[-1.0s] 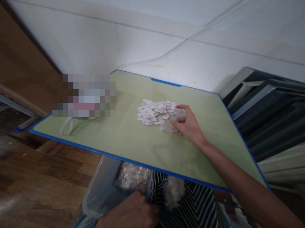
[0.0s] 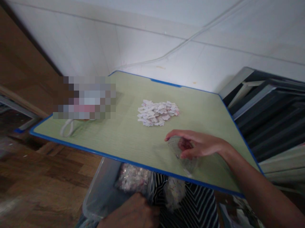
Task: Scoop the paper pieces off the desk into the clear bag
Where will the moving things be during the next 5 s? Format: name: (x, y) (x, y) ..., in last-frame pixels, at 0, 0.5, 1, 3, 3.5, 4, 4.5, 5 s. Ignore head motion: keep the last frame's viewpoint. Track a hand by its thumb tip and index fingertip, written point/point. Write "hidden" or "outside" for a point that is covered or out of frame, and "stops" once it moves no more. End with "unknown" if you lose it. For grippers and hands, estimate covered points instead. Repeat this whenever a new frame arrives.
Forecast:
clear plastic protractor: (182, 154) (184, 157) (186, 162) (176, 124) (180, 140) (187, 159) (181, 115) (180, 120)
white paper scrap: (189, 175) (196, 181) hidden hidden hidden hidden hidden hidden
white paper scrap: hidden hidden hidden (165, 134) (181, 162) hidden hidden hidden
left hand: (153, 223)/outside (153, 227)/outside outside (152, 223)/outside outside (153, 225)/outside outside (151, 227)/outside
right hand: (179, 157)/(165, 141) (186, 169)/(165, 150) (188, 174)/(166, 155) (172, 122)/(177, 109) (177, 145)/(168, 127) (190, 171)/(168, 151) (175, 115)/(183, 104) (175, 118)/(181, 106)

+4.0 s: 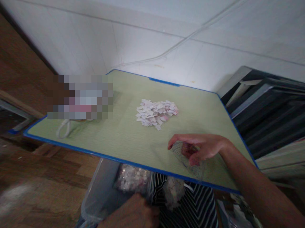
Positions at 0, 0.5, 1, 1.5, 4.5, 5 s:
clear plastic protractor: (186, 158) (179, 114) (179, 119) (180, 119) (179, 121) (181, 123)
right hand: (189, 170)/(167, 151) (174, 115)/(182, 103) (174, 117)/(180, 105) (176, 119)/(180, 106) (174, 120)/(178, 106) (178, 125)/(176, 108)

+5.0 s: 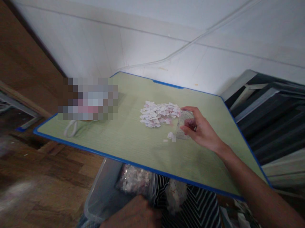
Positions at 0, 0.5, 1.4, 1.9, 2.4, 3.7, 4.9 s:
clear plastic protractor: (184, 125) (182, 127) (182, 156) (185, 159) (189, 154) (180, 137) (185, 154)
small clump of white paper scraps: (172, 137) (172, 140) (191, 177) (196, 184) hidden hidden hidden
right hand: (181, 127)/(180, 111) (176, 128)/(179, 113) (181, 166)/(165, 148) (183, 169)/(167, 152) (185, 160)/(171, 142) (176, 140)/(173, 123) (182, 162)/(170, 144)

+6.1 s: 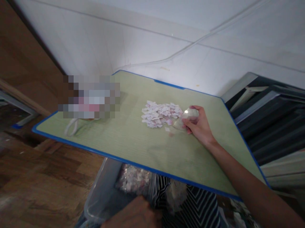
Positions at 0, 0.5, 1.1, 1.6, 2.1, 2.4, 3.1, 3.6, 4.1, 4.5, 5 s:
clear plastic protractor: (185, 120) (180, 126) (184, 131) (186, 158) (187, 122) (176, 123) (181, 132) (160, 148) (161, 149) (163, 140) (157, 153)
white paper scrap: (168, 129) (167, 132) (174, 145) (191, 182) hidden hidden hidden hidden hidden hidden hidden
pink paper scrap: (171, 135) (171, 135) (171, 135) (171, 135) (171, 135) (171, 135) (171, 135) (152, 155) (149, 161) hidden hidden
right hand: (179, 120)/(189, 110) (174, 125)/(183, 115) (179, 133)/(180, 119) (185, 168)/(171, 150) (183, 121)/(190, 116) (172, 120)/(182, 119) (177, 134)/(186, 135) (157, 147)/(168, 154) (159, 145)/(170, 155) (162, 136)/(169, 148) (156, 147)/(166, 158)

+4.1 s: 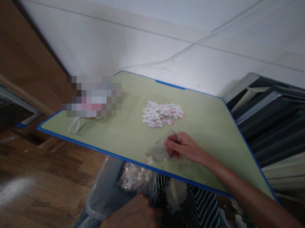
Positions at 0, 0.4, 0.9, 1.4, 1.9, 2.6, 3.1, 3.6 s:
clear plastic protractor: (162, 148) (163, 139) (158, 152) (161, 146) (163, 148) (162, 149) (161, 156) (192, 117)
right hand: (159, 144)/(170, 154) (162, 135)/(170, 148) (157, 146)/(167, 157) (158, 140)/(168, 151) (161, 146)/(171, 154) (161, 146)/(170, 157) (161, 154)/(170, 164) (192, 110)/(198, 123)

